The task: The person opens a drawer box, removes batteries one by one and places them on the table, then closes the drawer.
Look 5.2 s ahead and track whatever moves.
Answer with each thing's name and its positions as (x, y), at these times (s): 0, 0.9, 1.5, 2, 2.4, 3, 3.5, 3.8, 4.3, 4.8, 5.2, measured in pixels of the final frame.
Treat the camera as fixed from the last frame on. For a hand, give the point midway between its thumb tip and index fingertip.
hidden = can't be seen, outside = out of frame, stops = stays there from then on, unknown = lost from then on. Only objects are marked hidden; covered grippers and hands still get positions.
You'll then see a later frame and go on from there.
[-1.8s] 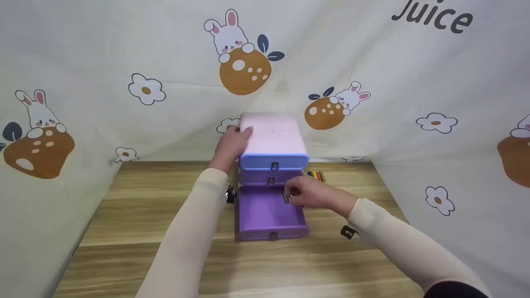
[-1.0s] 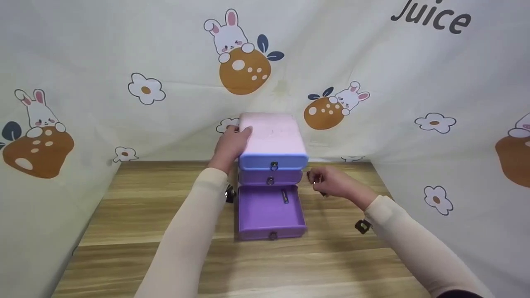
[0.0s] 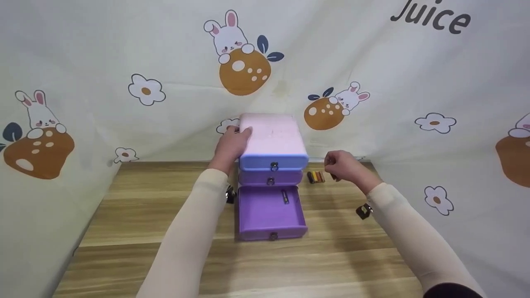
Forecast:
black battery: (335, 177) (335, 166) (334, 167) (331, 168) (328, 171) (327, 173) stops
right hand: (324, 171) (327, 160) (327, 162) (323, 165) (322, 167) (322, 171) (322, 174) (322, 174) (320, 174) (321, 172) (322, 170)

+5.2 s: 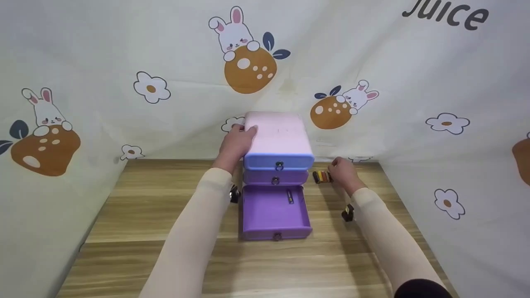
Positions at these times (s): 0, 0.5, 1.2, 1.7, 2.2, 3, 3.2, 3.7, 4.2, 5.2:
right hand: (328, 170) (317, 179) (286, 201) (277, 202) (279, 200) (284, 206) (282, 204) (284, 206) (285, 208) (285, 211)

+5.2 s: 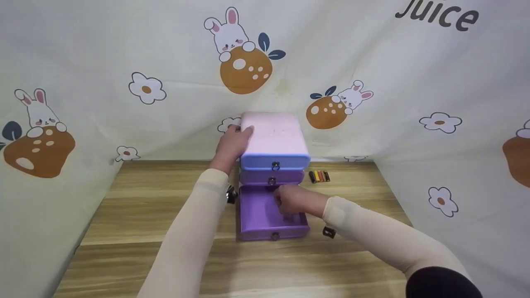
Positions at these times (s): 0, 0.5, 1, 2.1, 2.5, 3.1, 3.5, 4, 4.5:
green and gold battery: (279, 200) (285, 197) (293, 194) (321, 194) (329, 187) (332, 184) (334, 180) (335, 177) (335, 173)
right hand: (281, 210) (285, 209) (293, 205) (311, 190) (317, 183) (320, 181) (325, 176) (326, 172) (327, 168)

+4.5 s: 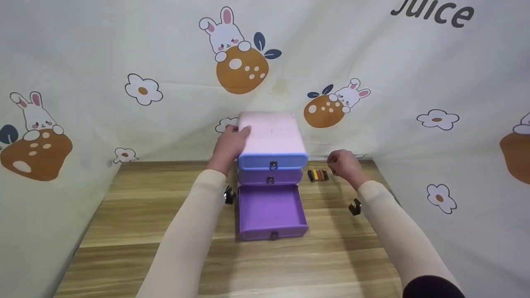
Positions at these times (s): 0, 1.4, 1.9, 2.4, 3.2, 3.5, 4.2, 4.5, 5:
right hand: (326, 167) (325, 171) (325, 172) (324, 172) (326, 170) (328, 170) (313, 179) (308, 187) (288, 214)

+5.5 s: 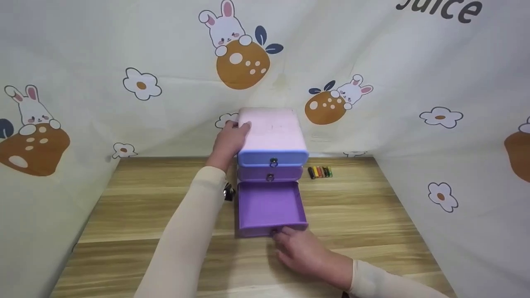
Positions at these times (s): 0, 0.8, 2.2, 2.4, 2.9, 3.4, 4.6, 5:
purple plastic drawer: (272, 209) (271, 210) (271, 210) (271, 210) (270, 207) (271, 205) (270, 199) (270, 196)
right hand: (272, 247) (271, 249) (275, 244) (274, 245) (273, 245) (271, 244) (267, 235) (267, 232)

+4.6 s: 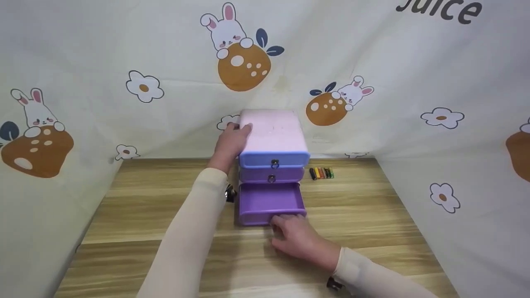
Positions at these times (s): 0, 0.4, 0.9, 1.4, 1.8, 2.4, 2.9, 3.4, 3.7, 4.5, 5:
purple plastic drawer: (272, 200) (272, 198) (272, 196) (272, 194) (271, 193) stops
right hand: (269, 236) (269, 234) (271, 228) (270, 224) (268, 222) (267, 217) (267, 216) (268, 212) (268, 211) stops

